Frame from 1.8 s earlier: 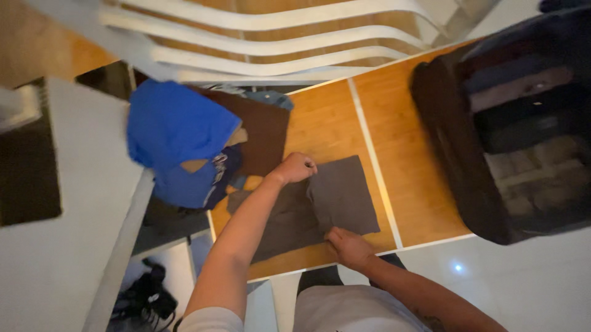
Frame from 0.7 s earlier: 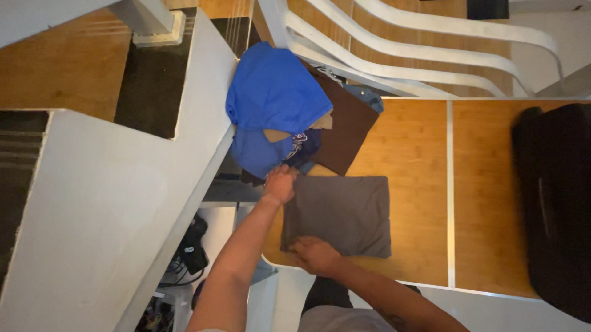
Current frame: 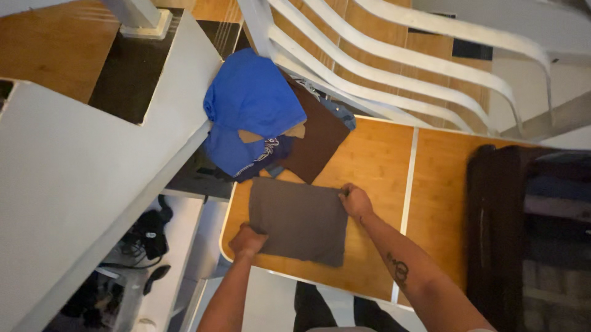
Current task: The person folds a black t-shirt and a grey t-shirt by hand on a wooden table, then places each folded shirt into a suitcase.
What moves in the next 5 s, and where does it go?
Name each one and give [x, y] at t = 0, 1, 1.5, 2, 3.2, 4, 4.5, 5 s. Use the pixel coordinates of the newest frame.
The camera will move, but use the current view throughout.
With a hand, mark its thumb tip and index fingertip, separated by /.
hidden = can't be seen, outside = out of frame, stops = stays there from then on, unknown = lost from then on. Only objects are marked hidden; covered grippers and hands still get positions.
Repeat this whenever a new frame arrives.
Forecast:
grey t-shirt: [298, 221] [378, 217] [379, 219] [370, 211] [372, 209] stops
left hand: [269, 233]/[246, 225] [339, 191]/[343, 177] [355, 182]/[362, 171] [348, 264]/[354, 257] [341, 248]/[337, 246] [348, 258]/[352, 246] [353, 247]/[356, 245] [354, 242]/[356, 238]
right hand: [340, 194]/[346, 184] [426, 246]/[431, 243] [397, 278]/[403, 270] [372, 275]/[373, 262] [373, 257]/[378, 252] [374, 256]/[375, 252] [377, 247]/[378, 244] [376, 255]/[377, 246]

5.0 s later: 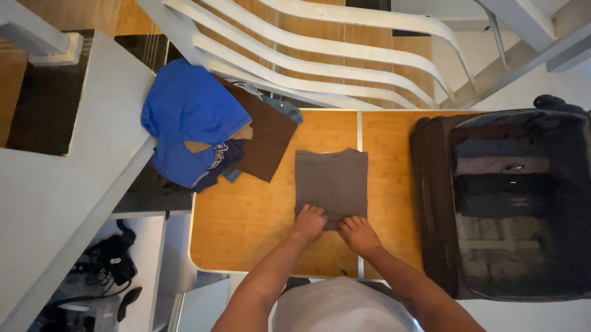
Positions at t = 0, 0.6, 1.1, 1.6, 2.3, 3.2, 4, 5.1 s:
grey t-shirt: [331, 188] [332, 186] [332, 182] [332, 181] [332, 177] [331, 168] [332, 164] [330, 151]
left hand: [319, 226]/[321, 221] [315, 224]/[321, 216] [319, 218]/[322, 213] [313, 215]/[317, 209] [320, 210]/[323, 200] [324, 198]/[325, 186] [322, 179]/[319, 173] [312, 167]/[322, 155]
right hand: [340, 233]/[340, 225] [341, 229]/[344, 218] [343, 217]/[344, 211] [339, 213]/[342, 206] [340, 203]/[339, 199] [341, 197]/[337, 187] [343, 189]/[338, 177] [342, 167]/[336, 154]

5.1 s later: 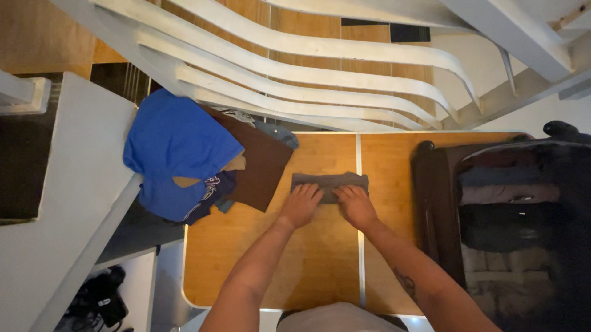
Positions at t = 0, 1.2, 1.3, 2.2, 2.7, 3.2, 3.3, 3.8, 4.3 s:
grey t-shirt: [330, 187] [328, 176] [329, 175] [378, 182] [519, 229] [574, 287] [561, 284] [524, 274] [521, 270]
left hand: [311, 205]/[321, 191] [313, 184]/[321, 169] [312, 186]/[320, 169] [333, 184]/[331, 163] [447, 226]/[439, 199] [505, 275]/[490, 244] [501, 276]/[487, 249] [466, 261]/[457, 241] [461, 255]/[452, 239]
right hand: [342, 205]/[336, 191] [342, 184]/[336, 170] [342, 187]/[339, 168] [406, 178]/[404, 168] [546, 206]/[531, 198] outside/[578, 255] [577, 260]/[563, 254] [542, 252]/[536, 250] [530, 250]/[529, 253]

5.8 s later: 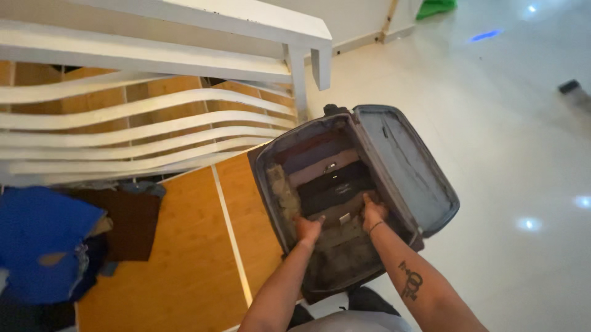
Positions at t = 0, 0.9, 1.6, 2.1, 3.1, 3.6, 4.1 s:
left hand: [323, 215]/[298, 211] [309, 245]/[307, 231] [314, 243]/[310, 238] [323, 236]/[319, 232] [304, 267]/[303, 261] [273, 230]/[275, 212] [215, 254]/[197, 240]
right hand: [366, 192]/[375, 198] [344, 246]/[360, 237] [336, 277]/[344, 275] [343, 272]/[352, 269] [334, 274]/[342, 271] [312, 235]/[325, 218] [270, 202]/[275, 179]

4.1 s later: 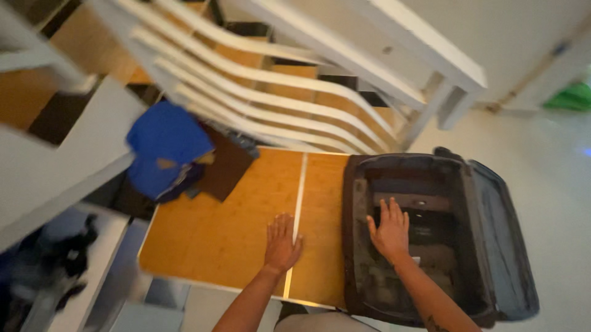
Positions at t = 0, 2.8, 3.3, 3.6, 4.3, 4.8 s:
left hand: [300, 236]/[290, 215] [172, 132]/[171, 127] [167, 116]/[168, 114] [153, 121]/[153, 120] [197, 159]/[197, 152] [263, 149]/[263, 141]
right hand: [370, 218]/[385, 200] [292, 268]/[314, 258] [284, 265]/[305, 253] [279, 260]/[299, 245] [288, 227]/[306, 210] [290, 198]/[315, 180]

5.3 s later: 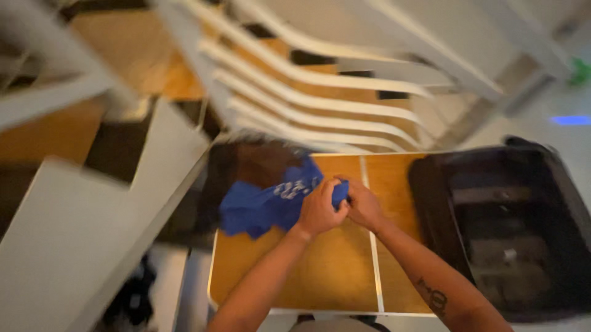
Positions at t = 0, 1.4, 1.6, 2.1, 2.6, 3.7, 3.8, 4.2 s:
blue t-shirt with white smiley print: [282, 198] [311, 254] [307, 255] [296, 250] [294, 243] [293, 246] [297, 245] [318, 248]
plain blue garment: [210, 196] [210, 196] [210, 196] [288, 204] [260, 196] [251, 178] stops
brown garment: [261, 163] [261, 163] [261, 163] [263, 193] [241, 163] [213, 137] stops
left hand: [345, 202]/[338, 183] [314, 296]/[303, 289] [305, 293]/[295, 285] [287, 287]/[283, 271] [282, 280]/[283, 268] [272, 279]/[275, 279] [276, 284]/[279, 286] [290, 292]/[290, 293]
right hand: [338, 202]/[335, 185] [322, 263]/[315, 250] [303, 240]/[299, 221] [270, 215]/[282, 206] [254, 172]/[265, 159] [278, 234]/[270, 218] [292, 232]/[288, 220] [321, 225]/[320, 216]

